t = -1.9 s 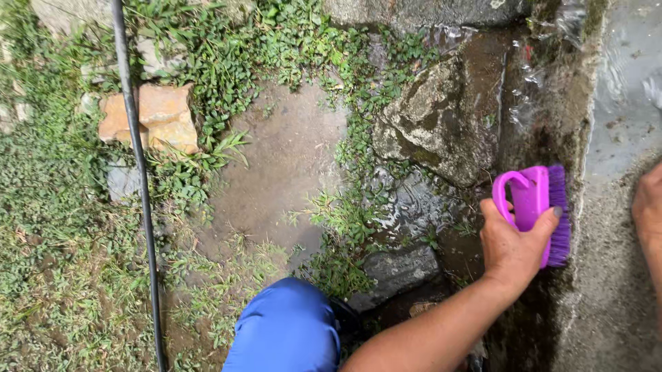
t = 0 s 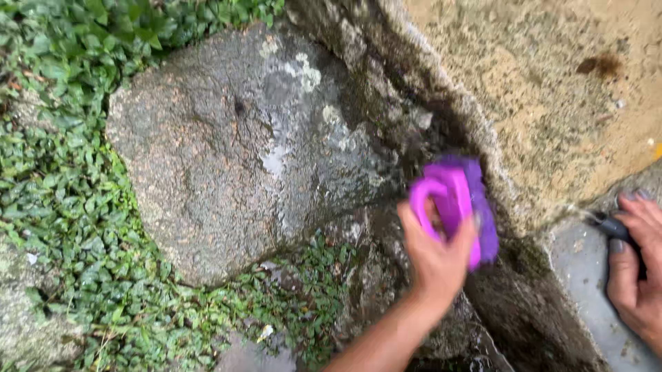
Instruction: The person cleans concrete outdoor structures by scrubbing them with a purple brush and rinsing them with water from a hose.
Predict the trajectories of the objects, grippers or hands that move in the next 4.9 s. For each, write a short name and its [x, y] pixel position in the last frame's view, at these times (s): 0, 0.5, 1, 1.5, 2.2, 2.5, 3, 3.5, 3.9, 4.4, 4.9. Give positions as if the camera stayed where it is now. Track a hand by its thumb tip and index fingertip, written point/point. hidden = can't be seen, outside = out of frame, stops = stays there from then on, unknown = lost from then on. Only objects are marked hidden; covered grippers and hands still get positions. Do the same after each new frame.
purple scrub brush: [455, 210] [505, 259] [437, 249] [460, 251] [419, 222] [420, 230] [446, 255] [433, 236] [419, 209] [438, 243] [429, 218]
black garden hose: [612, 228] [598, 242] [582, 233] [589, 230] [597, 223] [582, 216] [585, 219] [593, 215] [582, 211] [518, 138] [515, 159]
left hand: [471, 220]/[434, 201] [498, 289]/[453, 248] [446, 273]/[426, 238] [465, 286]/[426, 243] [422, 213]/[397, 213] [429, 227]/[403, 224] [447, 246]/[409, 232] [432, 212]/[403, 213] [422, 203]/[392, 197] [455, 253]/[421, 229] [442, 216]/[407, 193]
right hand: [622, 240]/[623, 223] [609, 247]/[611, 228] [604, 240]/[601, 219] [598, 235]/[601, 220] [598, 239]/[595, 224] [592, 233]/[597, 213] [595, 233]/[596, 214] [603, 228]/[606, 205] [588, 218]/[589, 198] [535, 151]/[535, 137] [528, 163]/[526, 148]

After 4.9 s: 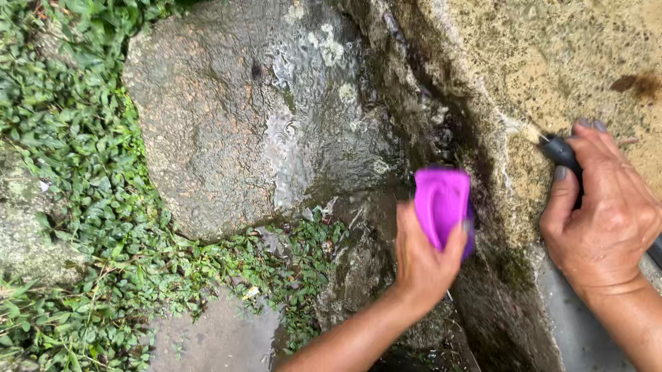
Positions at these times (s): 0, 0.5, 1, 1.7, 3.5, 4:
purple scrub brush: [444, 207] [383, 198] [245, 121] [246, 109] [239, 120] [246, 159]
black garden hose: [560, 151] [552, 143] [538, 152] [547, 107] outside [423, 14]
left hand: [459, 206]/[423, 175] [381, 212]/[364, 204] [242, 151]/[214, 110] [260, 149]/[229, 113] [263, 146]/[233, 122] [256, 191]/[230, 159]
right hand: [575, 158]/[577, 139] [566, 162]/[567, 141] [561, 167]/[559, 144] [558, 123]/[565, 93] outside [441, 31]/[450, 3]

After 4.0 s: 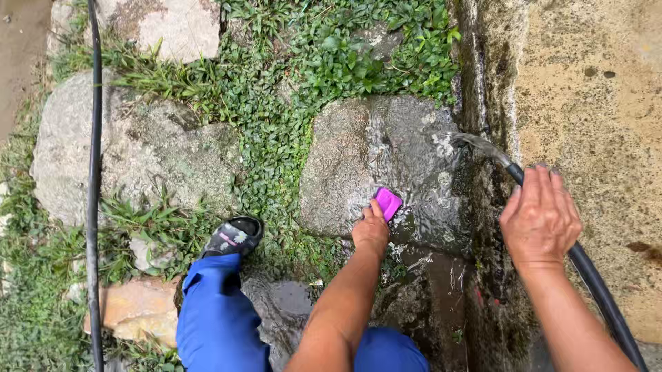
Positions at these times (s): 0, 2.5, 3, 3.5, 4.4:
purple scrub brush: [387, 204] [349, 194] [349, 194] [349, 194] [351, 113]
black garden hose: [516, 173] hidden hidden [543, 235] [523, 209]
left hand: [376, 225]/[369, 200] [261, 182]/[269, 193] [259, 122]/[259, 93] [330, 211]/[358, 213] [334, 120]/[346, 110]

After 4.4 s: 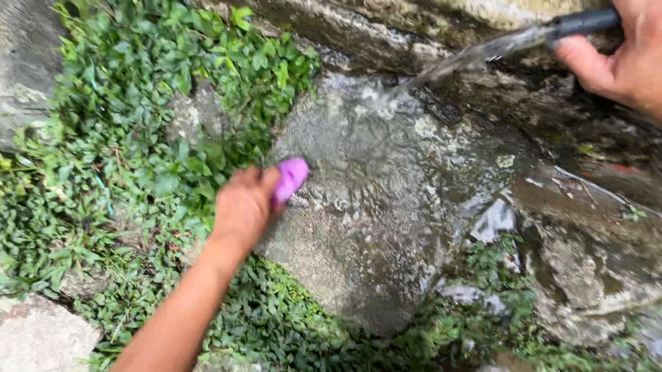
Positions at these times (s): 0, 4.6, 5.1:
purple scrub brush: [289, 179] [340, 243] [327, 161]
black garden hose: [585, 23] [621, 31] [564, 24]
left hand: [276, 200]/[274, 178] [338, 254]/[326, 234] [320, 183]/[315, 152]
right hand: [538, 45]/[568, 23] [592, 74]/[607, 25] [520, 67]/[512, 15]

